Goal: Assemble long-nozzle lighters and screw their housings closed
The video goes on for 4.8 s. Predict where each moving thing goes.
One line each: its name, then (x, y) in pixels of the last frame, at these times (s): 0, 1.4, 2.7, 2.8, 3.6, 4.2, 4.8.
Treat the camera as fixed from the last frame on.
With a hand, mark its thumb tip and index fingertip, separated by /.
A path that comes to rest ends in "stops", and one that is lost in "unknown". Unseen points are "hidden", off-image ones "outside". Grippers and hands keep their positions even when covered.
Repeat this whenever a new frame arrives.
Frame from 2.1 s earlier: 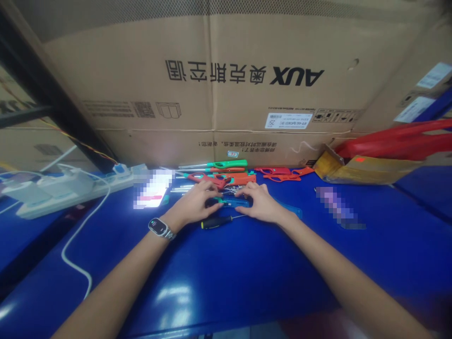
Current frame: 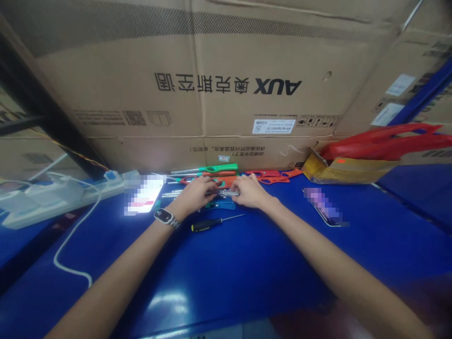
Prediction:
small igniter with thin wires: (227, 193) (224, 175) (216, 197) (217, 199) (214, 200) stops
left hand: (216, 193)/(217, 193) (216, 150)/(217, 151) (202, 195)/(208, 192) (201, 197)/(205, 196) (202, 200)/(204, 202) (201, 202)/(201, 204) (209, 211)/(211, 206)
right hand: (233, 197)/(234, 194) (235, 179)/(236, 179) (223, 202)/(222, 199) (222, 202)/(222, 201) (220, 205)/(219, 204) (220, 206)/(218, 204) (219, 208)/(215, 207)

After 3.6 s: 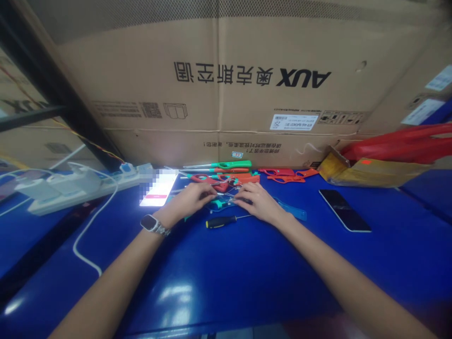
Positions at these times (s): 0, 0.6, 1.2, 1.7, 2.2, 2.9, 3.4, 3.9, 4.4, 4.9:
left hand: (216, 196)/(217, 198) (214, 198)/(215, 200) (223, 208)/(224, 202) (221, 209)/(224, 201) (221, 209)/(225, 200) (221, 208)/(226, 199) (220, 206)/(225, 199) (222, 206)/(228, 197) (226, 200)/(228, 199) (226, 201)/(227, 199)

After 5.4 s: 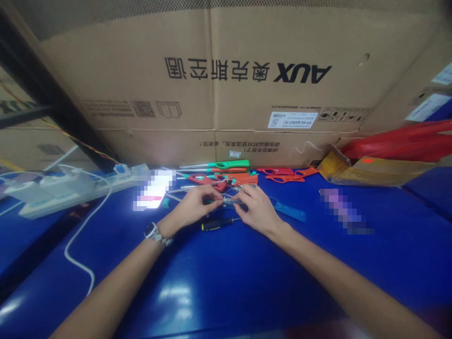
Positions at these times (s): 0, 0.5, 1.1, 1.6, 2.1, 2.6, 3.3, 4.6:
left hand: (222, 201)/(223, 201) (220, 204)/(222, 203) (222, 209)/(224, 201) (222, 208)/(225, 199) (222, 210)/(228, 204) (222, 210)/(223, 208) (212, 205)/(214, 204) (211, 203)/(215, 204)
right hand: (237, 202)/(233, 201) (233, 205)/(231, 205) (236, 205)/(227, 203) (235, 204)/(227, 203) (241, 210)/(227, 203) (234, 210)/(227, 203) (239, 209)/(229, 202) (239, 208)/(230, 202)

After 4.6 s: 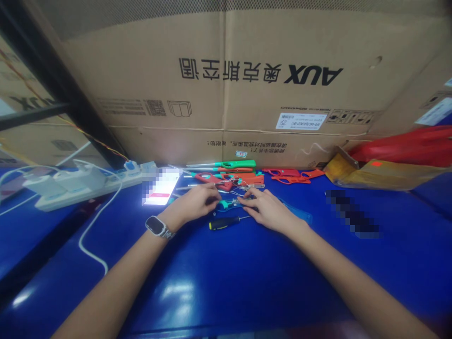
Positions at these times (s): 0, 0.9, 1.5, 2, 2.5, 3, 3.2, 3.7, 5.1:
left hand: (218, 201)/(221, 202) (207, 204)/(216, 202) (212, 200)/(216, 198) (213, 200)/(212, 200) (218, 194)/(213, 193) (216, 196)/(213, 198) (214, 199)/(213, 200) stops
right hand: (245, 207)/(236, 201) (246, 207)/(238, 199) (249, 206)/(240, 200) (250, 206)/(240, 200) (250, 206)/(239, 200) (250, 206)/(240, 199) (250, 206)/(240, 199) (250, 206)/(240, 200) (225, 198)/(224, 198)

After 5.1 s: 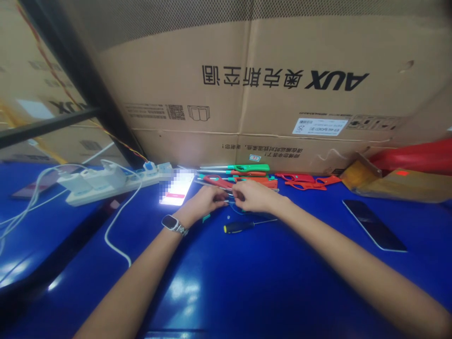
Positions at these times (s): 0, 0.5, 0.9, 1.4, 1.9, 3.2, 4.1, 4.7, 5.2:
silver metal nozzle tube: (219, 201) (220, 200) (219, 201) (219, 201) (218, 201) (217, 203) (207, 204) stops
left hand: (227, 204)/(228, 201) (227, 204)/(227, 204) (226, 203)/(226, 204) (228, 204)/(227, 204) (227, 204)/(227, 204) (228, 204)/(230, 203) (235, 201)/(237, 204) stops
right hand: (239, 201)/(237, 201) (236, 199)/(231, 201) (236, 199)/(233, 203) (238, 200)/(231, 204) (238, 200)/(232, 204) (239, 205)/(233, 204) (240, 204)/(238, 205) (242, 204)/(238, 200) (248, 208)/(244, 204)

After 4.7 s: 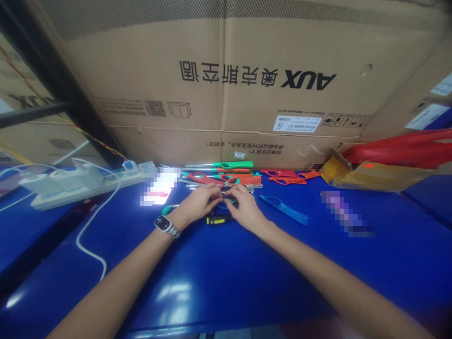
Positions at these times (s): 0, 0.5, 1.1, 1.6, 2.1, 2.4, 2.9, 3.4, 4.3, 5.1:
blue lighter housing half with teal trigger: (225, 204) (229, 204) (229, 204) (229, 204) (228, 203) (228, 202) (230, 203) (235, 203) (245, 201) (242, 200)
empty blue lighter housing half: (285, 209) (285, 209) (285, 209) (285, 209) (285, 209) (285, 209) (285, 209) (285, 209) hidden (276, 202)
silver metal nozzle tube: (189, 204) (190, 205) (191, 204) (189, 201) (188, 201) (188, 201) (191, 201) (195, 201) (201, 201) (213, 199)
left hand: (220, 199)/(221, 201) (220, 199)/(222, 201) (224, 196)/(221, 200) (219, 204)/(222, 205) (217, 206)/(218, 204) (218, 205)/(219, 200) (226, 209)/(231, 203) (228, 208)/(232, 201) (241, 202)/(242, 200) (258, 177)/(259, 178)
right hand: (227, 200)/(223, 197) (232, 204)/(229, 200) (232, 206)/(226, 200) (231, 205)/(230, 203) (231, 206)/(230, 204) (231, 205)/(231, 204) (234, 208)/(230, 201) (242, 210)/(232, 197) (261, 201)/(248, 189) (277, 197)/(273, 192)

